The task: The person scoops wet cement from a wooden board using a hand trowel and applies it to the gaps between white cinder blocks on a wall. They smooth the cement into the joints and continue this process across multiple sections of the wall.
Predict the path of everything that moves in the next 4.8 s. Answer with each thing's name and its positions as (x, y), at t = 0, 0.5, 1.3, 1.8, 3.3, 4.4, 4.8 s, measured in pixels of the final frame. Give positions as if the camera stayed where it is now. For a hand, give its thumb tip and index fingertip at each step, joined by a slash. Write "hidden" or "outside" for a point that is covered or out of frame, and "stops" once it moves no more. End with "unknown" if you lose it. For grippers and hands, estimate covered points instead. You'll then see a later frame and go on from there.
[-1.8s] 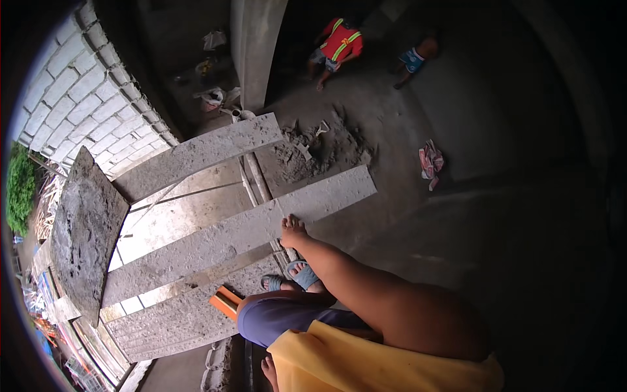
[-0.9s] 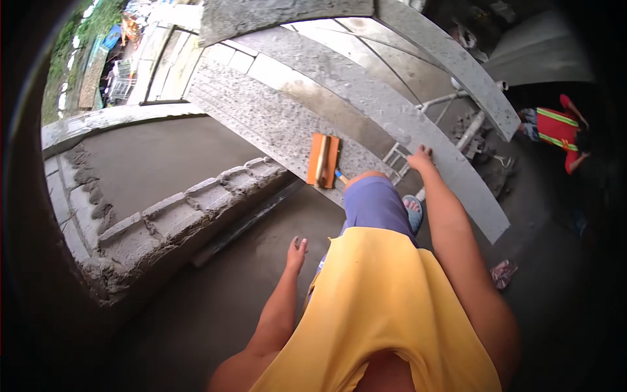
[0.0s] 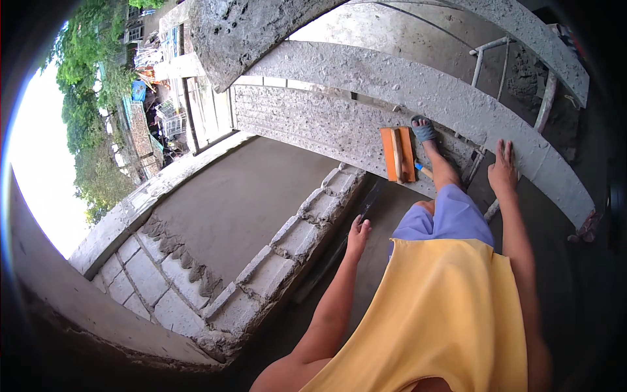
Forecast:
cement-covered wooden board: (245, 27) (245, 27) (245, 27) (245, 27) (245, 27) (233, 18) (242, 22)
left hand: (368, 222)/(361, 216) (370, 186)/(366, 184) (329, 188)/(335, 191) (311, 178)/(318, 177) (220, 99)/(229, 98) (213, 87)/(225, 91) (208, 86)/(218, 86)
right hand: (497, 165)/(503, 141) (496, 165)/(503, 143) (381, 91)/(374, 65) (345, 80)/(339, 56) (330, 52)/(348, 50) (323, 22)/(334, 27) (304, 49)/(308, 52)

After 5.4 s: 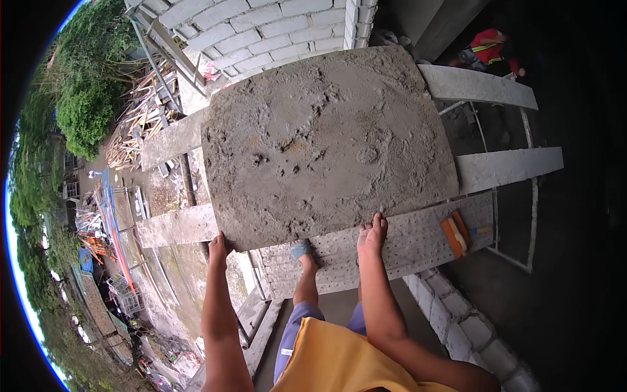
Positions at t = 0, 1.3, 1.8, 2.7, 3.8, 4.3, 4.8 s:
pointed trowel with blue collar: (477, 231) (477, 231) (477, 231) (477, 231) (477, 231) (463, 252) (452, 249)
left hand: (223, 232)/(231, 235) (297, 246)/(293, 228) (370, 244)/(383, 245) (425, 249)/(424, 248) (440, 292)/(440, 279) (444, 295)/(446, 282) (432, 272)/(429, 263)
right hand: (382, 212)/(381, 213) (345, 229)/(340, 223) (372, 261)/(387, 246) (421, 260)/(428, 252) (472, 233)/(473, 229) (451, 256)/(453, 253) (441, 254)/(443, 251)

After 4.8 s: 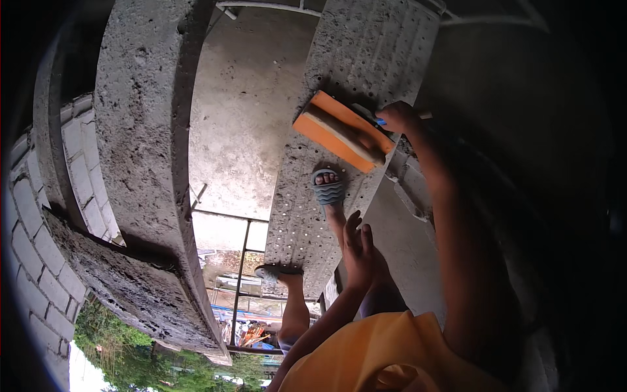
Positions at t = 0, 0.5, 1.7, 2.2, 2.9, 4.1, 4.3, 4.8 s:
orange float with wooden handle: (343, 131) (316, 149) (214, 369) (200, 345) stops
pointed trowel with blue collar: (380, 121) (332, 153) (139, 372) outside (170, 391) (109, 341) (136, 374) (90, 331)
left hand: (367, 223)/(355, 210) (346, 165)/(330, 167) (224, 371)/(218, 368) (204, 351)/(201, 348) stops
right hand: (383, 125)/(382, 117) (371, 137)/(370, 126) (159, 286)/(144, 269) (203, 328)/(198, 318) (186, 334)/(179, 326) (105, 280)/(98, 272) (137, 310)/(130, 305) (95, 253)/(85, 239)

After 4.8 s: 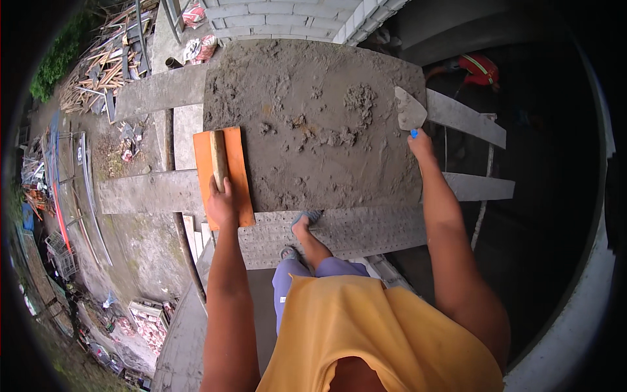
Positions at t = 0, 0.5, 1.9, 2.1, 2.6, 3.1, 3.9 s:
pointed trowel with blue collar: (411, 118) (353, 132) (328, 118) (364, 76) (338, 69) (328, 117) (350, 82)
right hand: (409, 136)/(415, 132) (364, 154)/(370, 146) (353, 132)/(355, 122) (371, 94)/(378, 91) (347, 84)/(351, 78) (345, 130)/(347, 119) (358, 97)/(368, 94)

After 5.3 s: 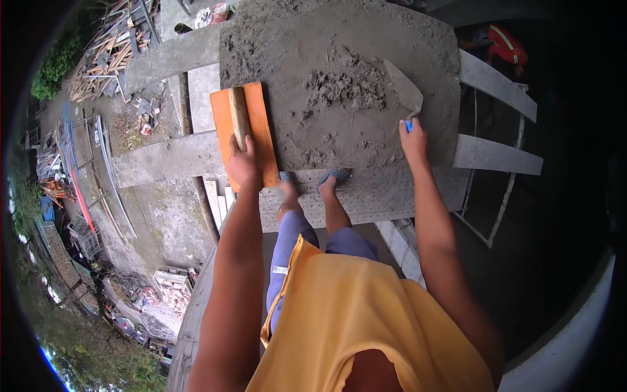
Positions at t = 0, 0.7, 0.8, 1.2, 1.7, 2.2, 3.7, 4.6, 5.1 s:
orange float with wooden handle: (244, 135) (194, 179) (196, 183) (224, 140) (243, 119) (243, 119) (243, 116) (249, 112) (248, 104)
pointed trowel with blue collar: (407, 100) (259, 160) (279, 155) (340, 137) (317, 177) (388, 144) (455, 117) (451, 140) (382, 152)
left hand: (249, 136)/(233, 136) (198, 186)/(183, 181) (199, 190)/(185, 185) (229, 151)/(214, 145) (249, 120)/(230, 116) (249, 120)/(231, 117) (246, 121)/(230, 119) (250, 118)/(231, 115) (249, 108)/(232, 107)
right hand: (399, 122)/(410, 122) (265, 182)/(276, 173) (281, 177)/(292, 172) (344, 159)/(349, 162) (330, 195)/(335, 184) (393, 152)/(400, 152) (448, 141)/(454, 141) (440, 156)/(445, 157) (364, 171)/(366, 174)

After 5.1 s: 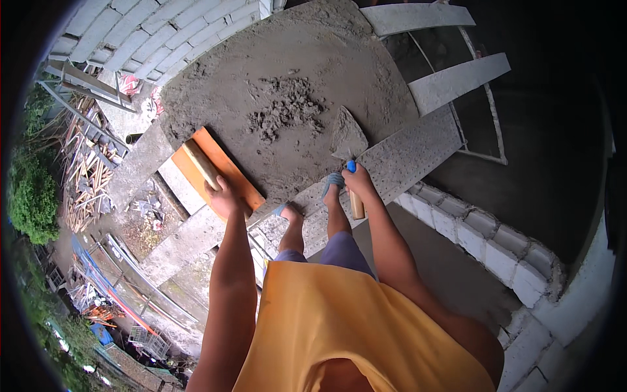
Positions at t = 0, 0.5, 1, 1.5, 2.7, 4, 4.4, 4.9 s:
pointed trowel with blue collar: (349, 145) (310, 120) (311, 112) (378, 72) (354, 41) (329, 20) (303, 71) (319, 106)
right hand: (343, 170)/(347, 172) (303, 145)/(313, 146) (307, 138)/(316, 137) (368, 79)/(372, 86) (367, 59)/(374, 55) (339, 34)/(346, 29) (333, 80)/(332, 72) (338, 128)/(341, 119)

